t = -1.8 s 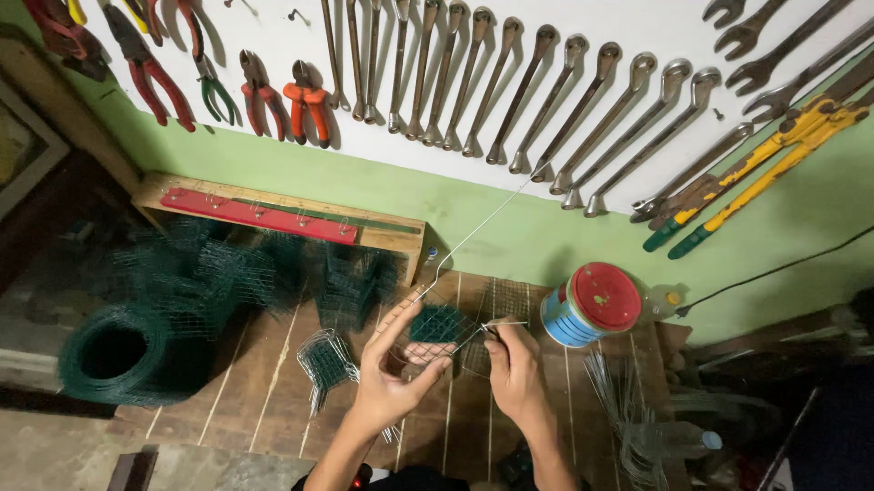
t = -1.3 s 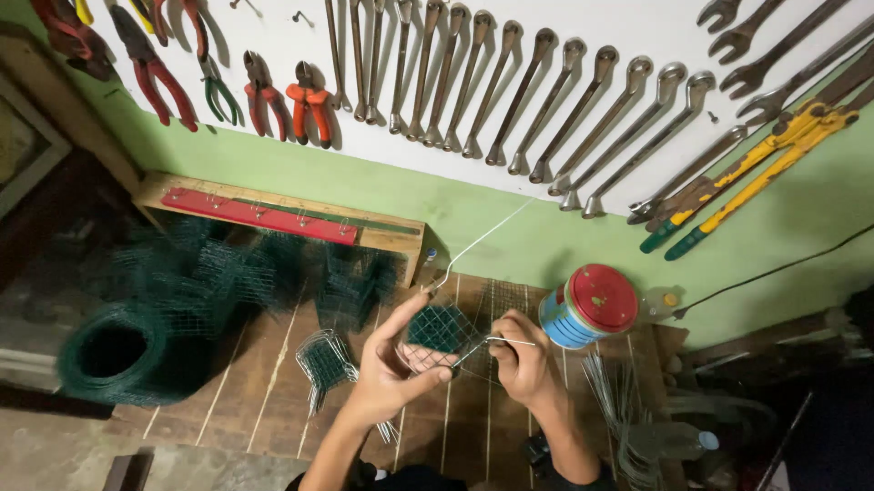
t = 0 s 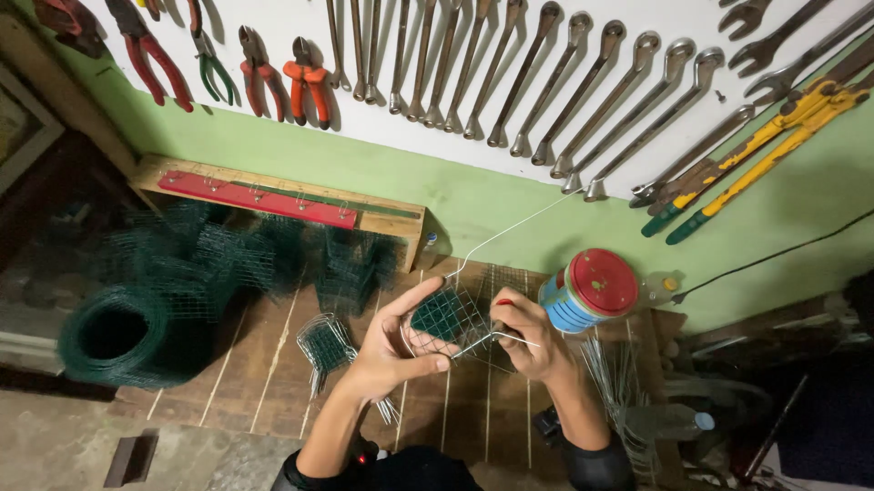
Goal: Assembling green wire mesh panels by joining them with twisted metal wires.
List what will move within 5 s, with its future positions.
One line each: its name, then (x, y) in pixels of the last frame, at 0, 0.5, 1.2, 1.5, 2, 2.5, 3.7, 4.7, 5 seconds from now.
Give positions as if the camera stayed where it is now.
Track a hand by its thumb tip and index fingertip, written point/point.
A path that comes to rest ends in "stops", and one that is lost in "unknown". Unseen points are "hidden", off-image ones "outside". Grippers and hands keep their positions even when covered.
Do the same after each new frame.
small green wire mesh panel: (445, 326) (446, 324) (457, 323) (462, 322) (486, 312) (495, 309) (500, 305) (495, 305) (488, 299)
bent silver wire frame: (453, 273) (454, 272) (461, 270) (467, 271) (489, 264) (501, 262) (507, 261) (503, 263) (494, 255)
red and black handled pliers: (503, 314) (505, 325) (526, 332) (529, 331) (538, 337) (544, 325) (554, 313) (546, 299) (545, 324)
left hand: (445, 365)/(440, 283) (449, 362)/(440, 283) (464, 356)/(446, 282) (472, 357)/(455, 283) (490, 350)/(472, 275) (500, 348)/(487, 273) (500, 350)/(492, 272) (497, 348)/(488, 270) (492, 341)/(479, 263)
right hand: (497, 335)/(493, 319) (502, 337)/(496, 321) (513, 329)/(507, 320) (515, 326)/(512, 320) (561, 328)/(531, 322) (545, 326)/(531, 324) (549, 326)/(542, 312) (531, 321)/(533, 301) (518, 319)/(515, 306)

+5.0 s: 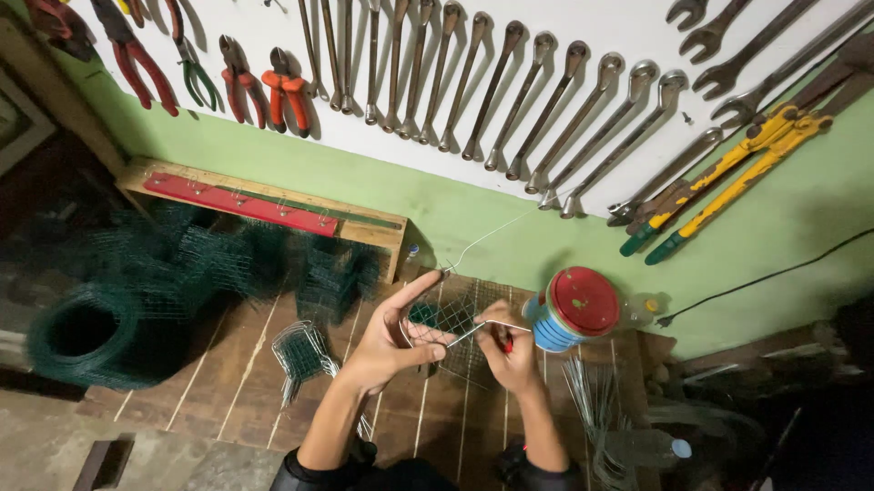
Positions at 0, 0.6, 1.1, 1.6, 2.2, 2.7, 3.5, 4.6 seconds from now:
small green wire mesh panel: (442, 312) (433, 315) (426, 320) (432, 319) (427, 315) (432, 302) (434, 300) (426, 285)
bent silver wire frame: (451, 269) (443, 268) (436, 271) (439, 277) (430, 334) (404, 318) (404, 323) (400, 313)
red and black handled pliers: (505, 341) (496, 338) (485, 344) (483, 331) (499, 322) (488, 322) (479, 328) (475, 347)
left hand: (442, 355)/(437, 276) (432, 352)/(426, 279) (428, 354)/(419, 284) (436, 347)/(426, 290) (408, 325)/(401, 324) (411, 328)/(392, 329) (418, 329)/(415, 309) (412, 319)/(409, 304)
right hand: (477, 335)/(477, 321) (484, 331)/(479, 322) (481, 332)/(470, 329) (462, 335)/(476, 316) (473, 310)/(496, 308) (468, 315)/(470, 302) (455, 320)/(471, 288) (450, 332)/(458, 316)

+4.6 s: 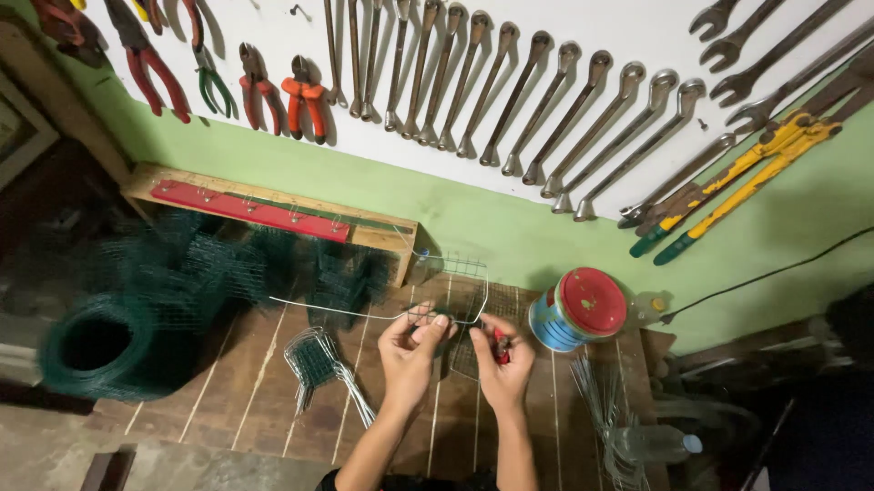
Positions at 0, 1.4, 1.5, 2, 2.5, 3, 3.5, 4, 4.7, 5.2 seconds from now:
small green wire mesh panel: (451, 286) (496, 297) (497, 299) (486, 296) (487, 291) (488, 290) (486, 292) (494, 294) (493, 305) (497, 307)
bent silver wire frame: (426, 315) (471, 324) (469, 325) (461, 324) (464, 321) (466, 323) (462, 325) (467, 327) (466, 335) (469, 340)
red and black handled pliers: (501, 346) (544, 338) (544, 336) (537, 331) (540, 354) (535, 341) (535, 337) (542, 340) (540, 349) (545, 355)
left hand: (439, 321)/(434, 306) (487, 329)/(481, 318) (487, 330)/(482, 319) (479, 326)/(473, 313) (478, 321)/(471, 309) (481, 323)/(475, 307) (481, 324)/(475, 309) (487, 329)/(482, 315) (485, 339)/(481, 323) (492, 342)/(486, 324)
right hand: (476, 332)/(483, 317) (525, 326)/(527, 306) (525, 324)/(526, 306) (520, 324)/(526, 303) (509, 329)/(514, 321) (509, 331)/(513, 318) (505, 333)/(512, 321) (509, 335)/(519, 323) (508, 343)/(513, 333) (525, 342)/(517, 338)

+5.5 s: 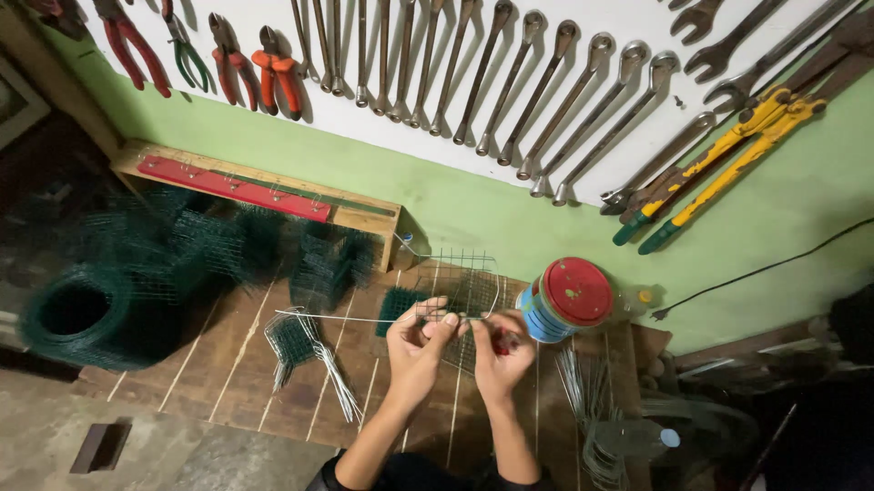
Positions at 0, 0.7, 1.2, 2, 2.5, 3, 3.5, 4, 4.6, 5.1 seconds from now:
small green wire mesh panel: (460, 284) (460, 291) (451, 284) (447, 288) (444, 289) (444, 288) (437, 291) (440, 291) (449, 299) (453, 303)
bent silver wire frame: (430, 318) (432, 322) (426, 319) (422, 324) (420, 326) (420, 326) (415, 327) (417, 325) (424, 330) (426, 330)
red and black handled pliers: (503, 341) (496, 329) (472, 325) (470, 328) (464, 328) (464, 328) (463, 328) (470, 326) (491, 313) (496, 316)
right hand: (479, 323)/(487, 318) (479, 325)/(483, 313) (468, 324)/(457, 323) (469, 326)/(457, 322) (467, 326)/(457, 321) (466, 327)/(455, 324) (466, 327)/(459, 322) (466, 325)/(466, 319) (468, 329)/(477, 310) (469, 334)/(482, 312)

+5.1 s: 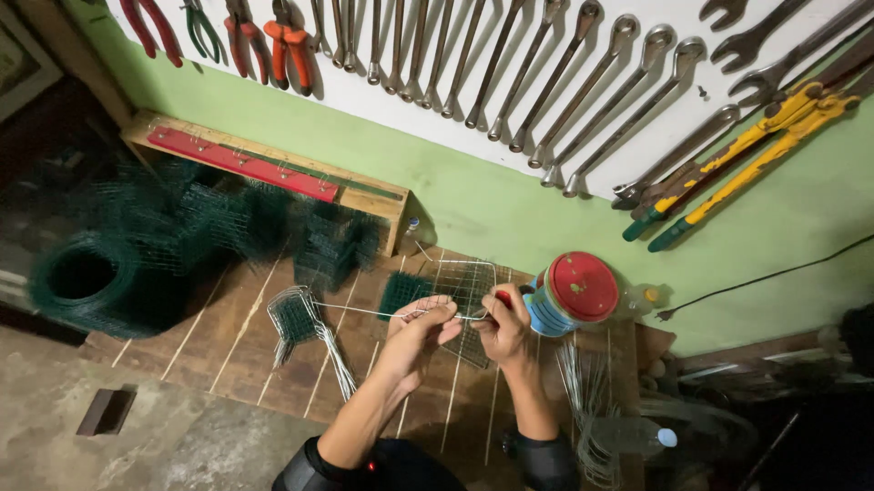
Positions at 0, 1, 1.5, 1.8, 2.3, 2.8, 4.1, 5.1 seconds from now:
small green wire mesh panel: (456, 288) (444, 271) (440, 275) (429, 271) (409, 266) (411, 259) (416, 262) (423, 249)
bent silver wire frame: (427, 312) (416, 303) (411, 306) (400, 304) (375, 298) (380, 292) (383, 289) (412, 221)
red and black handled pliers: (498, 303) (478, 308) (462, 312) (453, 312) (431, 304) (433, 298) (458, 303) (473, 299)
left hand: (447, 308)/(448, 301) (440, 299)/(438, 292) (439, 302)/(437, 297) (427, 297)/(425, 291) (404, 292)/(402, 286) (407, 288)/(404, 284) (409, 290)/(408, 279) (406, 286)/(408, 270)
right hand: (470, 319)/(485, 299) (474, 314)/(474, 305) (463, 314)/(449, 315) (458, 310)/(443, 316) (436, 305)/(420, 315) (439, 300)/(425, 309) (435, 296)/(436, 288) (462, 298)/(444, 283)

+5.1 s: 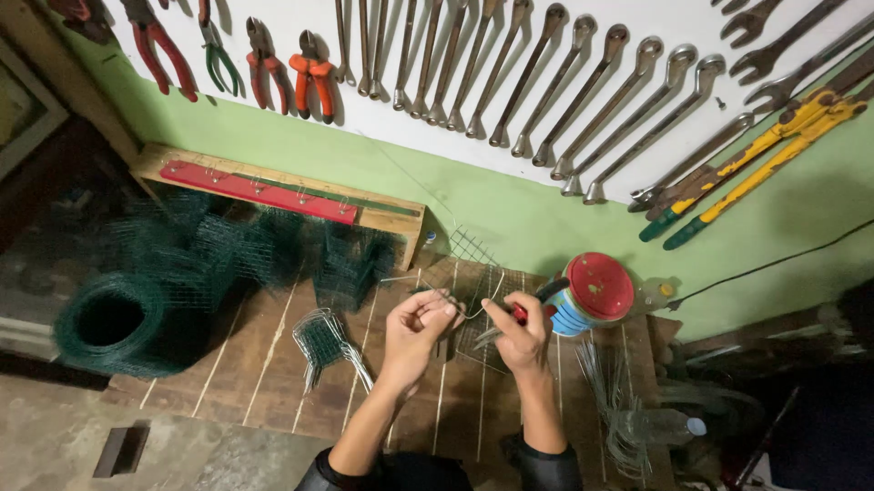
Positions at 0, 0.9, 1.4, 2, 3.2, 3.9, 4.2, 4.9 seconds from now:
small green wire mesh panel: (462, 270) (452, 280) (452, 277) (456, 284) (437, 285) (429, 286) (435, 278) (444, 278)
bent silver wire frame: (448, 243) (436, 250) (444, 248) (440, 251) (421, 264) (406, 277) (416, 248) (426, 250)
red and black handled pliers: (513, 315) (489, 327) (496, 324) (498, 333) (457, 319) (442, 327) (463, 309) (485, 300)
left hand: (448, 308)/(448, 291) (450, 315)/(448, 299) (447, 312)/(448, 303) (453, 317)/(452, 308) (447, 310)/(436, 303) (441, 306)/(424, 311) (444, 305)/(427, 272) (454, 310)/(448, 291)
right hand: (501, 314)/(486, 303) (471, 318)/(470, 308) (460, 320)/(473, 311) (467, 317)/(486, 311) (460, 320)/(456, 312) (453, 311)/(441, 316) (457, 306)/(471, 291) (464, 310)/(480, 289)

